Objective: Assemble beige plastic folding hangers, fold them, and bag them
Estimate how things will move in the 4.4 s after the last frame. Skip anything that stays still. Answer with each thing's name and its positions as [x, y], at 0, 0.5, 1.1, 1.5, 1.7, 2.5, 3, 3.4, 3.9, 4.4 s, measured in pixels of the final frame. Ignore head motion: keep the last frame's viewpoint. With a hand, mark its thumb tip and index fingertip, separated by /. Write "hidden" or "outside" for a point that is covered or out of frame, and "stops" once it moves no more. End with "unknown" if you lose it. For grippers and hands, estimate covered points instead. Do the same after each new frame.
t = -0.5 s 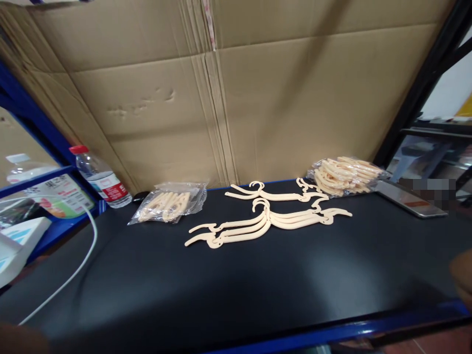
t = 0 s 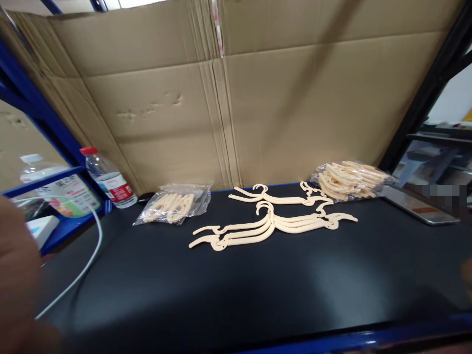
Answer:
beige folding hanger: [265, 199] [265, 199] [265, 199] [265, 199] [265, 199] [262, 196] [280, 179] [289, 202] [293, 209] [293, 219]
beige hanger end piece: [307, 190] [307, 190] [305, 184] [259, 218] [240, 240] [224, 234] [218, 233] [211, 230] stops

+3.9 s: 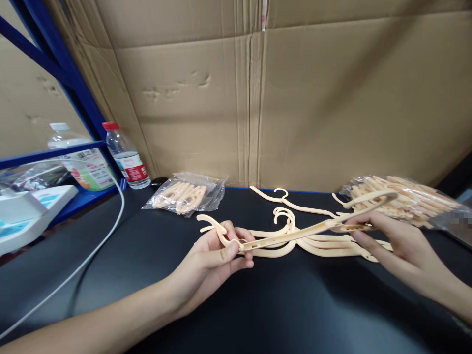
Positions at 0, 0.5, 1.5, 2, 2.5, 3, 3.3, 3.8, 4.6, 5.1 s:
beige folding hanger: [328, 225] [328, 239] [311, 195] [294, 246] [297, 247] [297, 242] [295, 235] [295, 234] [293, 239] [293, 239]
beige hanger end piece: [220, 231] [220, 232] [217, 210] [206, 258] [214, 250] [216, 244] [218, 237] stops
left hand: [242, 244]/[238, 247] [245, 249]/[234, 251] [251, 259]/[253, 259] [266, 331]/[286, 292] [265, 328]/[286, 294] [263, 324]/[285, 288] [261, 308]/[283, 280] [258, 297]/[280, 274] [260, 306]/[290, 300] [259, 306]/[292, 293]
right hand: [354, 232]/[348, 229] [362, 238]/[353, 233] [352, 231]/[346, 225] [341, 260]/[342, 267] [348, 260]/[348, 267] [345, 254]/[336, 248] [341, 247]/[328, 243] [339, 247]/[328, 239] [338, 278]/[327, 274] [338, 278]/[326, 273]

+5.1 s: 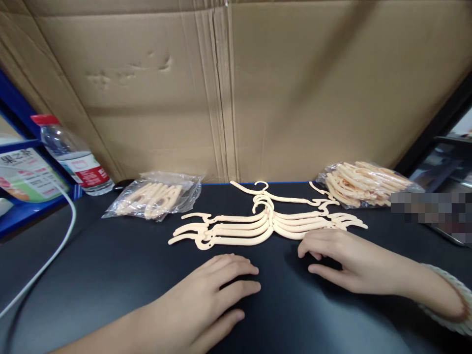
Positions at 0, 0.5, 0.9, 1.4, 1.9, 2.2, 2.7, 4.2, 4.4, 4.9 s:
beige folding hanger: [265, 193] [265, 193] [265, 193] [265, 193] [265, 193] [264, 194] [265, 171] [294, 234] [293, 228] [295, 240]
beige hanger end piece: [319, 190] [319, 190] [319, 190] [314, 179] [219, 255] [206, 236] [165, 228] [186, 233] [190, 231] [185, 231]
left hand: [236, 311]/[269, 291] [236, 313]/[267, 293] [235, 314]/[264, 297] [236, 320]/[265, 300] [242, 268]/[244, 264] [227, 244]/[227, 253] [210, 237]/[205, 235] [215, 248]/[208, 250] [214, 249]/[210, 250] [214, 250]/[204, 249]
right hand: [314, 266]/[304, 263] [314, 244]/[307, 243] [323, 185]/[319, 187] [304, 178]/[306, 176] [220, 238]/[221, 231] [274, 194]/[271, 190] [280, 188]/[283, 188] [318, 232]/[311, 237] [316, 231]/[310, 234] [319, 237]/[310, 240]

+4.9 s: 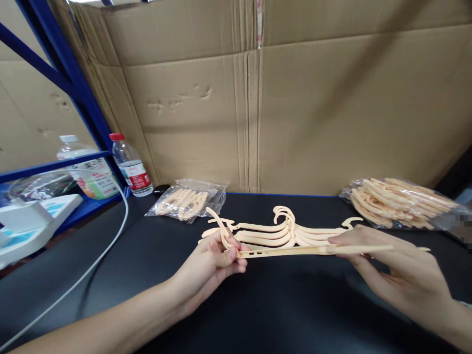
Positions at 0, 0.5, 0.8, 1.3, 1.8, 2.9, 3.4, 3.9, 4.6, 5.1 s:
beige folding hanger: [295, 244] [295, 244] [295, 244] [295, 244] [295, 244] [287, 214] stops
beige folding hanger: [321, 250] [323, 233] [323, 242] [314, 235] [311, 213] [285, 216] [286, 220] [286, 220] [295, 216] [310, 196]
stack of beige hangers: [293, 232] [293, 232] [293, 232] [293, 232] [293, 232] [287, 208] stops
beige hanger end piece: [223, 229] [230, 227] [228, 228] [218, 231] [224, 230] [220, 224] [223, 227] [227, 226] [232, 226] [233, 215]
left hand: [247, 249]/[236, 248] [246, 245]/[242, 246] [249, 250]/[239, 252] [248, 246]/[234, 247] [279, 317]/[286, 317] [269, 245]/[260, 215] [252, 257]/[264, 248] [251, 273]/[273, 268] [248, 256]/[261, 253] [246, 240]/[242, 222]
right hand: [346, 248]/[337, 251] [350, 240]/[342, 241] [350, 246]/[339, 246] [339, 253]/[329, 246] [334, 240]/[324, 237] [296, 223]/[295, 205] [329, 236]/[314, 222] [335, 233]/[323, 226] [338, 226]/[336, 229] [354, 221]/[352, 218]

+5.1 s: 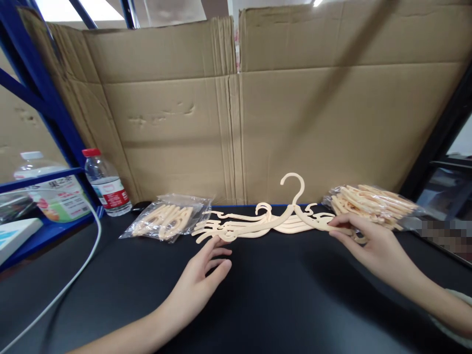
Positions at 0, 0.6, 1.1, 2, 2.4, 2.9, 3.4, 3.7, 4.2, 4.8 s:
beige folding hanger: [293, 207] [278, 231] [276, 229] [271, 225] [270, 224] [285, 316] [272, 322] [274, 301] [277, 299] [274, 294]
beige hanger end piece: [216, 233] [199, 223] [222, 230] [233, 250] [234, 246] [252, 271] [258, 281] [262, 265] [265, 264] hidden
left hand: [231, 259]/[227, 238] [230, 250]/[219, 233] [235, 257]/[232, 230] [237, 255]/[240, 251] [236, 252]/[236, 253] [253, 261]/[250, 261] [257, 272]/[256, 264] [256, 279]/[249, 262] [260, 291]/[263, 281] [257, 315]/[276, 269]
right hand: [333, 229]/[332, 226] [326, 249]/[318, 251] [326, 252]/[314, 249] [334, 238]/[317, 230] [324, 240]/[315, 229] [306, 262]/[315, 262] [313, 334]/[280, 304] [309, 319]/[275, 278] [312, 326]/[280, 288] [304, 319]/[277, 265]

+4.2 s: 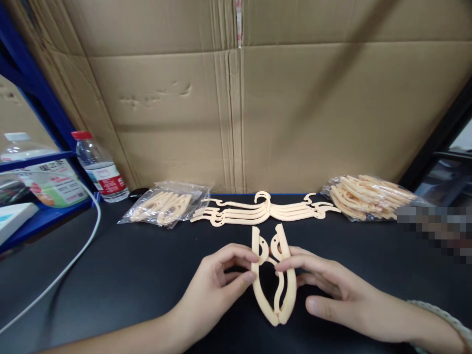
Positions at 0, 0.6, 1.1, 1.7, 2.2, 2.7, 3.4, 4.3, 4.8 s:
beige folding hanger: [268, 215] [268, 215] [268, 215] [268, 215] [268, 215] [268, 215] [277, 217] [295, 191] [279, 210]
beige folding hanger: [274, 280] [271, 276] [270, 272] [266, 259] stops
left hand: [257, 273]/[260, 265] [254, 295]/[274, 253] [248, 299]/[272, 281] [248, 295]/[264, 265] [239, 271]/[251, 250] [235, 262]/[245, 255] [234, 262]/[245, 255] [227, 236]/[228, 221] [229, 238]/[230, 213]
right hand: [307, 305]/[278, 271] [300, 299]/[275, 250] [302, 294]/[275, 280] [302, 291]/[275, 266] [306, 256]/[288, 238] [312, 229]/[302, 220] [311, 228]/[307, 229] [325, 215]/[322, 209] [319, 226]/[312, 223]

